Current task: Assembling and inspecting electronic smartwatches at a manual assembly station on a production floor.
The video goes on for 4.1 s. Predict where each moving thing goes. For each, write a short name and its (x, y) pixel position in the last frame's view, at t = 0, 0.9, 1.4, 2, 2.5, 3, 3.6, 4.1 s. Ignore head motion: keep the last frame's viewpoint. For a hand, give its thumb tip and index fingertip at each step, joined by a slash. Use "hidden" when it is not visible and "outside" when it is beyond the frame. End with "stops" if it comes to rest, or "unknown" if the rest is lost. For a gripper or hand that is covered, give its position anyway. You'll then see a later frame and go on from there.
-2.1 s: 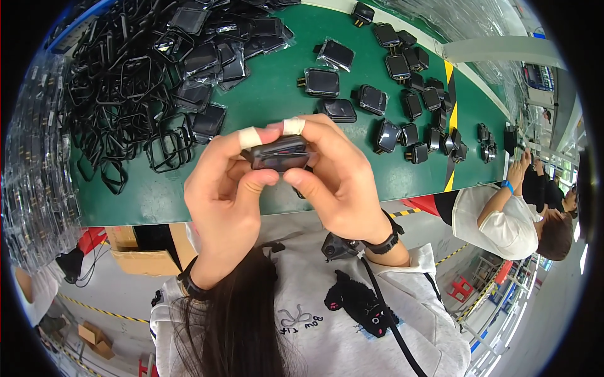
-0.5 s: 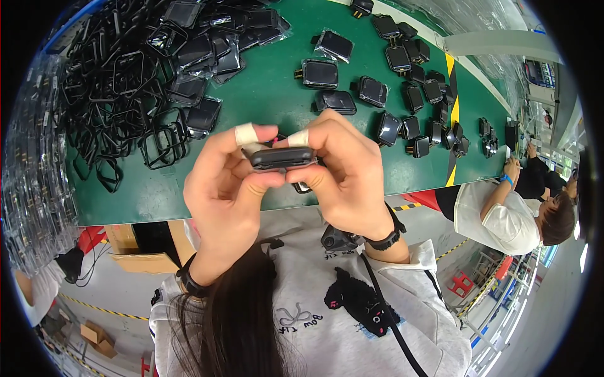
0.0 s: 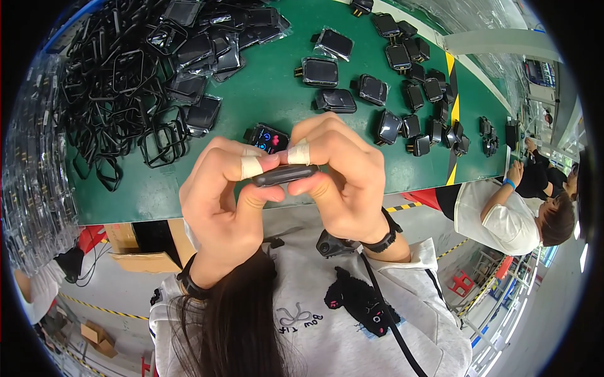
black smartwatch body: (285, 174) (269, 121) (267, 107) stops
black smartwatch body: hidden hidden (331, 65) (177, 124) (203, 140) (162, 140) (215, 129) (260, 141)
watch screen cover with film: hidden hidden hidden hidden hidden (210, 55) (266, 151) (258, 142)
left hand: (287, 181)/(271, 162) (261, 127)/(246, 87) (253, 110)/(242, 73) (168, 138)/(164, 100) (198, 158)/(191, 110) (156, 150)/(152, 122) (218, 156)/(199, 99) (264, 170)/(254, 102)
right hand: (284, 181)/(294, 160) (292, 124)/(294, 96) (343, 80)/(321, 34) (254, 46)/(242, 35) (218, 121)/(207, 102) (227, 61)/(217, 34) (298, 169)/(313, 165) (282, 143)/(281, 103)

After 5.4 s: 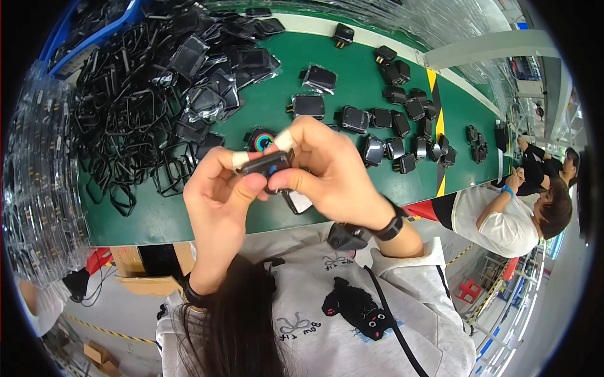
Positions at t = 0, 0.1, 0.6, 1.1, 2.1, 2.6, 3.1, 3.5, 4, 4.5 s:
black smartwatch body: (265, 167) (258, 150) (258, 141) stops
black smartwatch body: hidden hidden (281, 73) (162, 174) (173, 177) (171, 171) (221, 161) (243, 164) (239, 171) (253, 183)
watch screen cover with film: (265, 167) (258, 150) (260, 145) (260, 145) hidden hidden hidden hidden hidden hidden
watch screen cover with film: hidden hidden hidden hidden hidden (195, 152) (238, 170) (243, 171) (239, 175) (253, 186)
left hand: (267, 173)/(261, 163) (254, 153)/(248, 142) (226, 140)/(222, 103) (166, 184)/(158, 154) (168, 189)/(160, 158) (160, 180)/(158, 149) (216, 177)/(206, 134) (254, 193)/(230, 132) (246, 186)/(227, 147) (247, 187)/(244, 172)
right hand: (271, 188)/(271, 153) (291, 159)/(283, 114) (297, 105)/(260, 60) (221, 107)/(214, 98) (209, 128)/(190, 110) (227, 159)/(183, 128) (261, 165)/(255, 145) (256, 153)/(255, 139) (262, 183)/(254, 154) (259, 196)/(268, 176)

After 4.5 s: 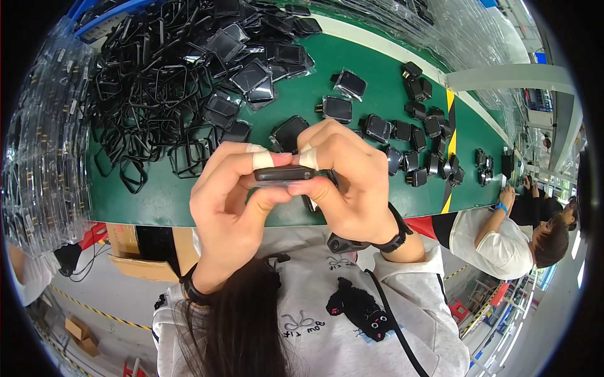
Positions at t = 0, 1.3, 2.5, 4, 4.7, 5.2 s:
black smartwatch body: (284, 173) (364, 155) hidden hidden hidden hidden
black smartwatch body: hidden (400, 133) (234, 161) (265, 160) (291, 173) (280, 169)
watch screen cover with film: (284, 176) (364, 155) hidden hidden hidden hidden
watch screen cover with film: hidden hidden hidden (309, 201) (290, 175) (281, 173)
left hand: (276, 177)/(278, 161) (356, 160)/(358, 137) (231, 181)/(217, 132) (267, 175)/(257, 129) (293, 200)/(289, 138) (283, 185)/(274, 143)
right hand: (287, 188)/(300, 168) (402, 142)/(405, 117) (236, 144)/(235, 125) (328, 214)/(348, 207) (308, 167)/(312, 144) (294, 182)/(301, 147)

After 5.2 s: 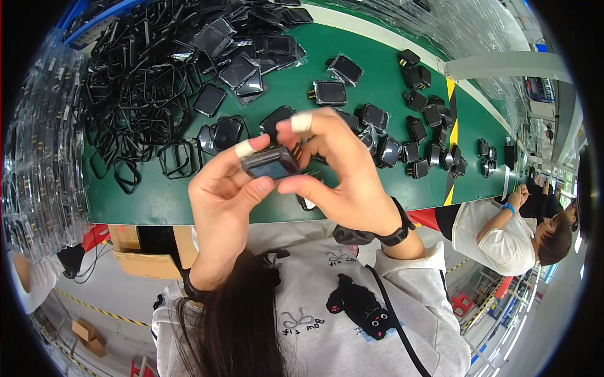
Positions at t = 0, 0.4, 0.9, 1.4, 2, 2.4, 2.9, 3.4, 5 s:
black smartwatch body: (270, 163) (274, 172) (297, 163) (335, 167) (403, 116) (406, 123) (387, 122) (395, 119) (395, 119)
black smartwatch body: hidden hidden hidden hidden hidden hidden hidden (409, 145) (249, 163)
watch screen cover with film: (271, 167) (273, 175) (297, 164) (328, 169) (392, 118) (392, 125) (377, 123) (390, 120) hidden
left hand: (272, 179)/(261, 136) (268, 178)/(262, 157) (295, 178)/(292, 157) (329, 186)/(331, 161) (252, 179)/(250, 155) (251, 184)/(247, 156) (256, 171)/(252, 148) (316, 170)/(322, 127) (255, 180)/(242, 121)
right hand: (282, 175)/(287, 139) (287, 177)/(291, 156) (310, 183)/(317, 149) (345, 170)/(350, 162) (403, 124)/(410, 113) (413, 131)/(420, 130) (392, 117)/(397, 113) (403, 155)/(409, 128) (268, 143)/(238, 136)

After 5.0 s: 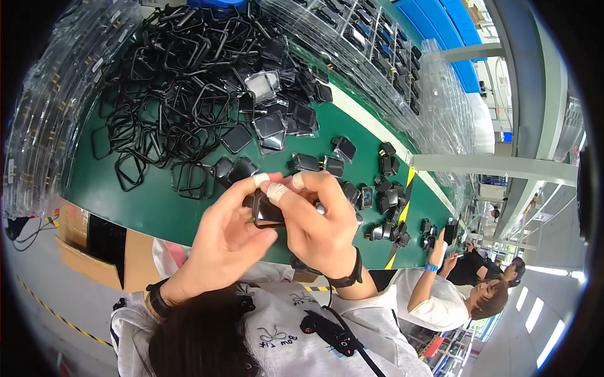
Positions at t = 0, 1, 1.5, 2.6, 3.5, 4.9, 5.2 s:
black smartwatch body: (268, 208) (193, 174) (266, 201) (324, 220) (297, 246) hidden hidden
black smartwatch body: hidden hidden hidden hidden hidden (223, 194) (229, 207)
watch screen cover with film: hidden (265, 138) (319, 242) (324, 221) (297, 246) hidden hidden
black plastic bezel frame: hidden hidden hidden hidden hidden (240, 218) (224, 215)
left hand: (270, 223)/(272, 173) (177, 186)/(177, 151) (258, 222)/(248, 179) (305, 229)/(313, 203) (298, 247)/(290, 233) (232, 233)/(228, 171) (229, 228)/(231, 182)
right hand: (284, 197)/(270, 186) (284, 154)/(286, 150) (319, 247)/(338, 256) (328, 236)/(346, 225) (290, 265)/(311, 243) (243, 214)/(241, 191) (235, 197)/(234, 180)

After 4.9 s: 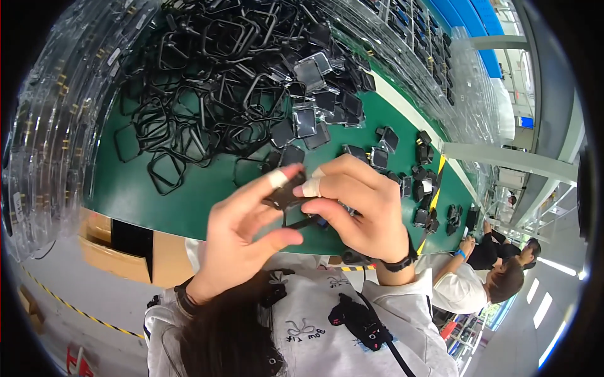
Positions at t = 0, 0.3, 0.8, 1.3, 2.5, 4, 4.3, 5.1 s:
black smartwatch body: (286, 193) (290, 205) (238, 175) (349, 208) (377, 225) (392, 236) (391, 220) hidden
watch screen cover with film: hidden hidden (315, 182) (381, 263) (378, 226) (392, 236) (391, 220) hidden
black plastic bezel frame: (300, 215) (282, 211) (253, 206) stops
left hand: (298, 233)/(290, 168) (288, 225)/(291, 179) (237, 188)/(222, 150) (345, 221)/(345, 189) (365, 247)/(381, 203) (380, 234)/(409, 220) (387, 228)/(394, 211) (323, 229)/(332, 198)
right hand: (307, 213)/(308, 190) (296, 195)/(296, 177) (333, 187)/(325, 180) (376, 268)/(397, 272) (375, 232)/(394, 213) (386, 239)/(401, 234) (394, 225)/(405, 215) (331, 125)/(322, 109)

